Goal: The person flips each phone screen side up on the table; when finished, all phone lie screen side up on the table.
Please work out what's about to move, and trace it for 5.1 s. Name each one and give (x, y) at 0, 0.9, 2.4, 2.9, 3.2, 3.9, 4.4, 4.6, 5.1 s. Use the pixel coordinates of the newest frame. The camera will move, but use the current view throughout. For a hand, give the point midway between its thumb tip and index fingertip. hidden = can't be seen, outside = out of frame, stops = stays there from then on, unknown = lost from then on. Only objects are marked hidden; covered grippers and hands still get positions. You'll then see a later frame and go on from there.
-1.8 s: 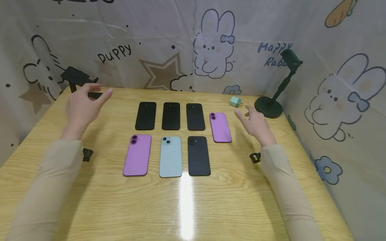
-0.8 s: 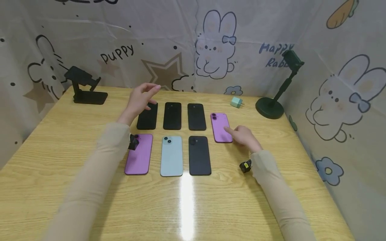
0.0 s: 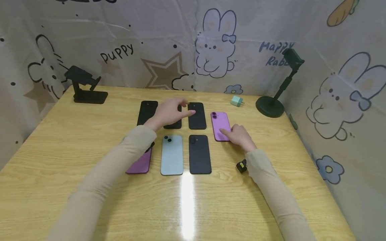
left hand: (192, 108) (213, 122) (214, 117) (213, 117) (215, 115) (213, 114) (216, 113) (216, 112) (218, 110)

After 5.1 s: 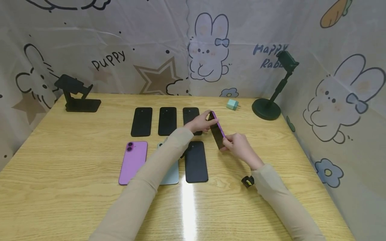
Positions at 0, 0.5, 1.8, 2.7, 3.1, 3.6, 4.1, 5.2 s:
left hand: (214, 115) (213, 111) (211, 118) (210, 120) (210, 120) (210, 121) stops

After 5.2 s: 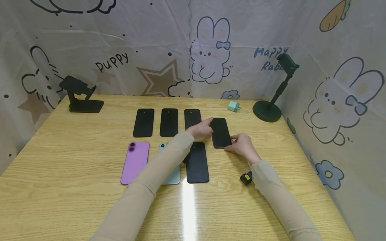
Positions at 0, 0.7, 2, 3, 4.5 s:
left hand: (212, 124) (211, 124) (198, 112) (184, 113) (185, 114)
right hand: (226, 142) (226, 142) (213, 131) (194, 132) (192, 135)

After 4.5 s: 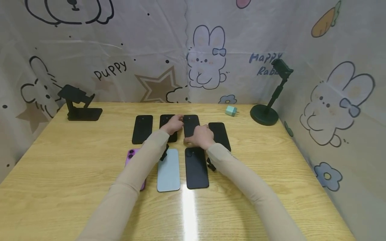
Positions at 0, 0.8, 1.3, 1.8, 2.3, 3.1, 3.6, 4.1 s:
left hand: (184, 119) (184, 116) (183, 117) (186, 117) (184, 113) (187, 112) (189, 114) (194, 117)
right hand: (191, 139) (192, 140) (191, 139) (191, 139) (193, 138) (192, 136) (193, 133) (199, 136)

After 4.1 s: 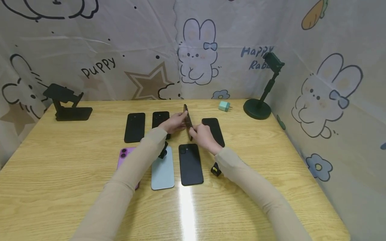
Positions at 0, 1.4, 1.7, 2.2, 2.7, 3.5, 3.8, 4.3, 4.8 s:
left hand: (186, 113) (180, 114) (177, 110) (178, 108) (177, 107) (178, 112) (178, 115) stops
right hand: (192, 132) (197, 130) (196, 127) (194, 133) (194, 134) (194, 138) stops

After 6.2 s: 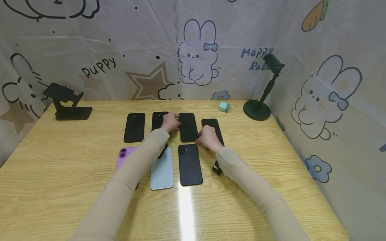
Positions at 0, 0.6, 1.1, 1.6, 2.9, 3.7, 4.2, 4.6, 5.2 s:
left hand: (180, 118) (179, 120) (179, 121) (177, 120) (160, 115) (159, 115) (159, 114) (163, 117) (164, 116)
right hand: (196, 142) (196, 142) (197, 142) (197, 141) (171, 136) (168, 142) stops

